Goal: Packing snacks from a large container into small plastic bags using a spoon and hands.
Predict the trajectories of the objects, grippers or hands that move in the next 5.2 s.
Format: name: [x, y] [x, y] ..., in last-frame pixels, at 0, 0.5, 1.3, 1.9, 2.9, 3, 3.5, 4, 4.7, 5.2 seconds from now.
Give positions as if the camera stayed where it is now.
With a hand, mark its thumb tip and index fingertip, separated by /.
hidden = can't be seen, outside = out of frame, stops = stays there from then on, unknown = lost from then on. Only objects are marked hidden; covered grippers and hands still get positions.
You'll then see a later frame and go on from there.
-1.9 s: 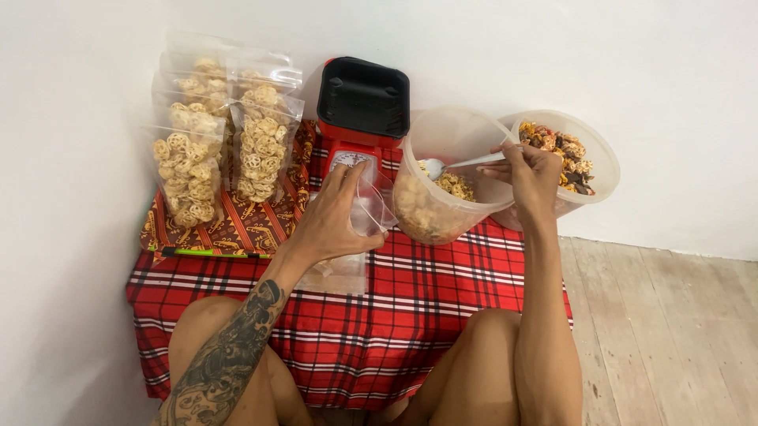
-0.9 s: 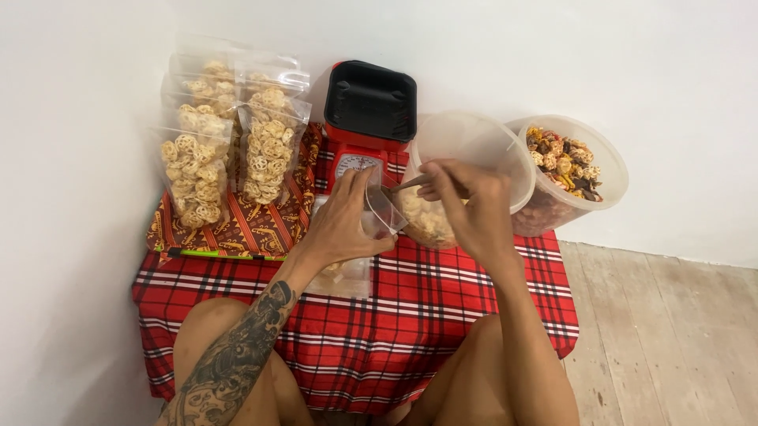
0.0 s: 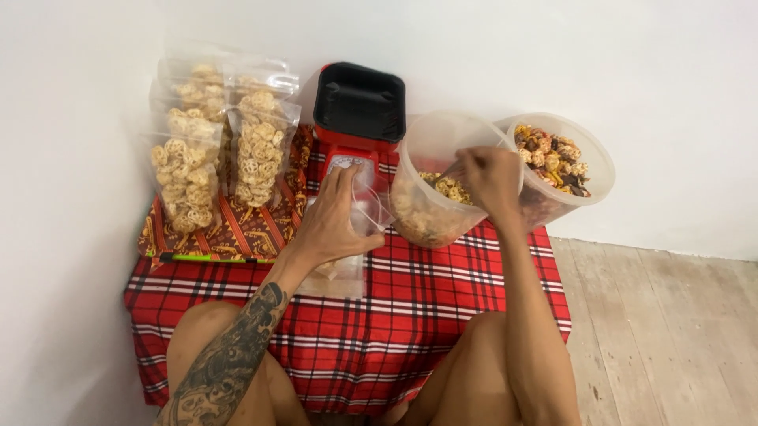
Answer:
metal spoon: [450, 170] [439, 172] [474, 166] [406, 180] hidden hidden hidden hidden hidden hidden
clear zip bag partly filled with wheel snacks: [361, 219] [362, 219] [360, 219] [370, 209] [372, 190] [372, 189] [372, 188] [367, 187] [399, 187] [393, 193]
left hand: [384, 239]/[362, 165] [386, 239]/[362, 166] [387, 240]/[365, 170] [404, 237]/[376, 161] [400, 212]/[374, 137] [403, 208]/[372, 134] [406, 209]/[370, 133] [406, 197]/[358, 128] [367, 189]/[369, 185] [400, 211]/[395, 194]
right hand: [461, 155]/[456, 166] [440, 162]/[435, 169] [536, 147]/[524, 148] [416, 167]/[408, 166] [485, 189]/[481, 197] [478, 193]/[481, 200] [478, 193]/[484, 189] [473, 170]/[466, 162] [422, 198]/[419, 192] [417, 204]/[415, 198]

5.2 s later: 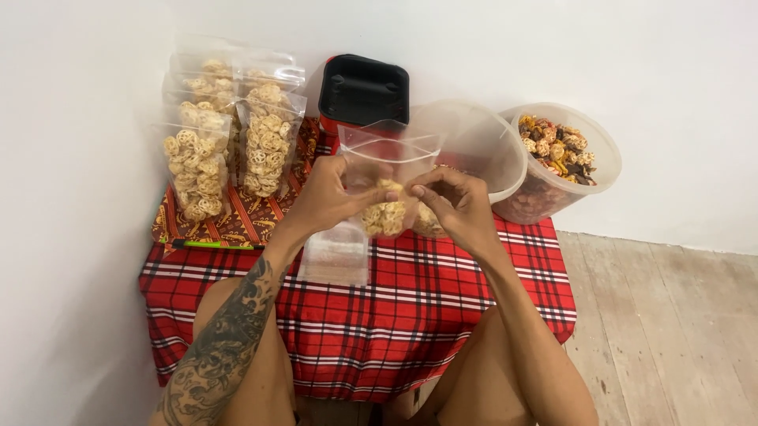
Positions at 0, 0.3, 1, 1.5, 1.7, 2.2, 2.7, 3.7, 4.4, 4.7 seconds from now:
clear zip bag partly filled with wheel snacks: [388, 180] [392, 193] [400, 181] [399, 182] [396, 177] [365, 156] [399, 156] [408, 182] [406, 185] [404, 192]
left hand: [395, 196]/[391, 181] [402, 194]/[398, 192] [394, 207]/[387, 194] [397, 197]/[390, 198] [392, 190]/[387, 195] [385, 172]/[374, 179] [390, 176]/[382, 160] [396, 188]/[391, 180] [389, 183]/[382, 186] [396, 194]/[390, 198]
right hand: [413, 190]/[411, 184] [395, 213]/[402, 190] [401, 204]/[404, 192] [399, 205]/[403, 195] [394, 206]/[400, 193] [359, 232]/[394, 156] [391, 187]/[397, 157] [399, 196]/[404, 178] [399, 207]/[405, 192] [403, 208]/[406, 196]

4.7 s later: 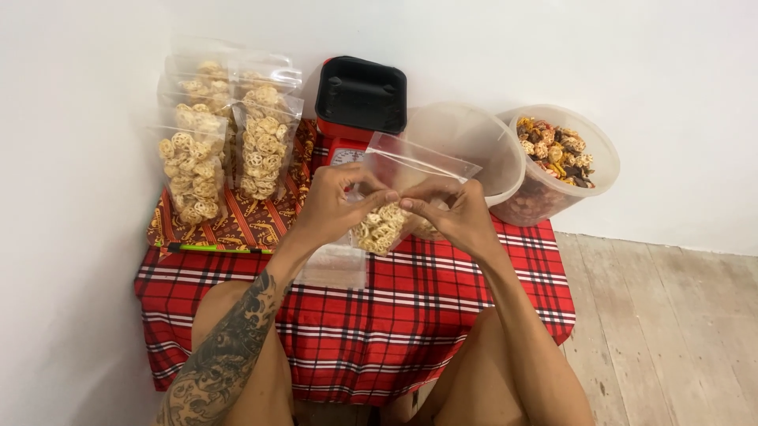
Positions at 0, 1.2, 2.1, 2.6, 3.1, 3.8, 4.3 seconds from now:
clear zip bag partly filled with wheel snacks: [403, 193] [380, 182] [384, 190] [380, 187] [387, 193] [379, 188] [379, 184]
left hand: [395, 195]/[388, 199] [416, 219]/[366, 126] [403, 232]/[392, 137] [398, 228]/[386, 136] [400, 232]/[391, 141] [396, 223]/[381, 136] [397, 221]/[378, 137]
right hand: [401, 209]/[405, 197] [373, 243]/[374, 221] [466, 154]/[447, 146] [478, 193]/[475, 184] [481, 168]/[478, 166] [465, 150]/[470, 162] [449, 153]/[449, 168]

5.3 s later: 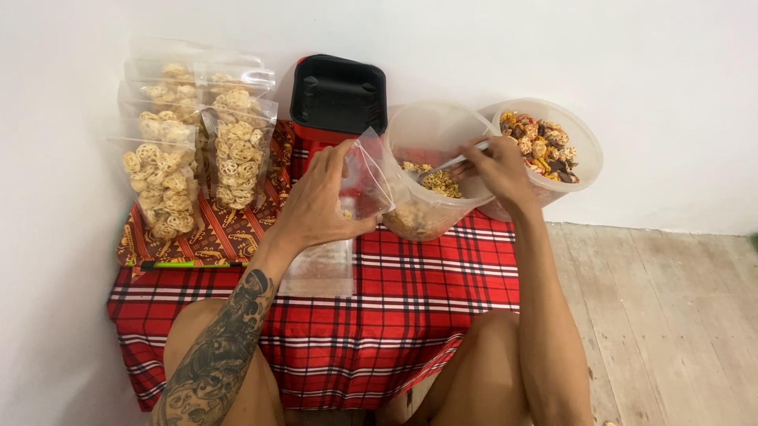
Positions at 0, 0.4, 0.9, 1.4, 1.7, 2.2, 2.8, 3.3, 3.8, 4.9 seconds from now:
metal spoon: [450, 163] [478, 152] [404, 174] [452, 165] [441, 174] [458, 172] [481, 156] [400, 174] [467, 137] [435, 175]
right hand: [462, 147]/[458, 153] [522, 134]/[509, 138] [427, 153]/[419, 155] [476, 144]/[474, 151] [440, 165]/[441, 181] [485, 151]/[477, 158] [525, 136]/[513, 140] [421, 150]/[413, 157] [511, 113]/[495, 124] [435, 163]/[433, 177]

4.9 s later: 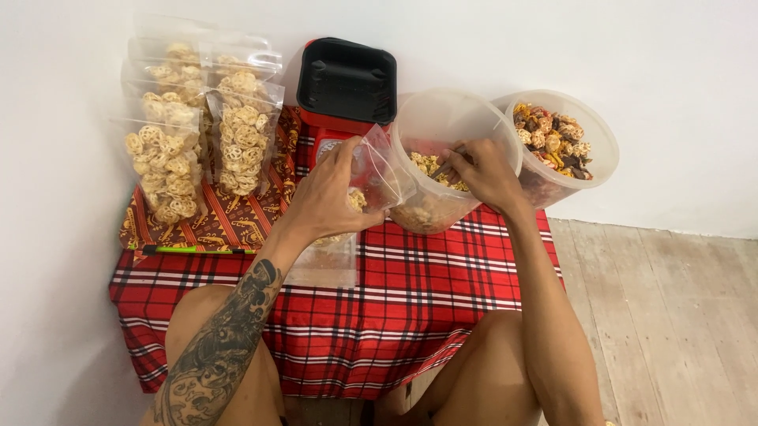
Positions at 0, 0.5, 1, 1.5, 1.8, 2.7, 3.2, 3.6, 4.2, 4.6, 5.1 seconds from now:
metal spoon: [445, 167] [459, 154] [427, 154] [432, 154] [459, 152] [410, 159] [418, 152] [459, 156] [446, 161] [453, 167] [471, 163]
left hand: [384, 216]/[364, 141] [384, 218]/[364, 139] [391, 196]/[358, 124] [388, 204]/[368, 139] [390, 207]/[372, 145] [395, 212]/[375, 142] [392, 209]/[373, 135] [390, 207]/[367, 135] [388, 207]/[365, 137] stops
right hand: [446, 155]/[443, 169] [489, 132]/[478, 139] [432, 142]/[430, 146] [436, 138]/[433, 149] [478, 128]/[469, 138] [431, 137]/[418, 144] [450, 136]/[439, 138] [474, 139]/[470, 146] [449, 152]/[446, 158] [458, 156]/[456, 163] [480, 145]/[476, 151]

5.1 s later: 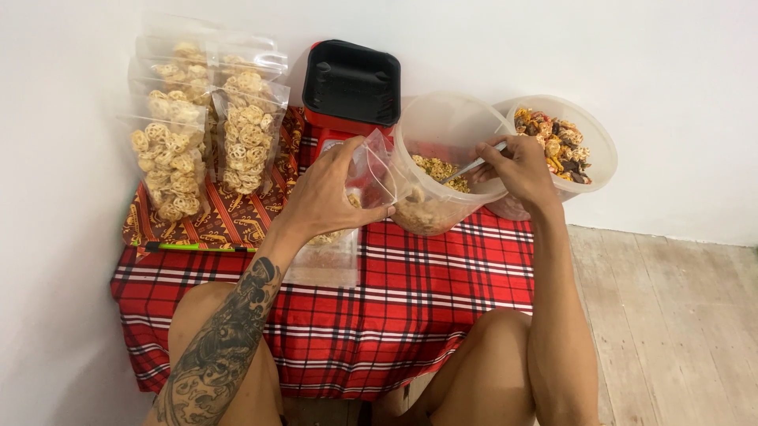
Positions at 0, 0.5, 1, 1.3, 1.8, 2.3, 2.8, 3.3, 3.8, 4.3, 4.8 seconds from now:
metal spoon: [471, 166] [469, 159] [485, 144] [421, 167] [454, 161] [445, 167] [449, 169] [472, 158] [447, 156] [490, 135] [435, 167]
right hand: [481, 148]/[476, 154] [504, 136]/[494, 141] [529, 124]/[518, 126] [444, 145]/[436, 149] [471, 142]/[468, 150] [447, 155]/[445, 161] [456, 155]/[452, 160] [500, 135]/[489, 142] [483, 131]/[468, 138] [533, 115]/[517, 124] [443, 155]/[438, 159]

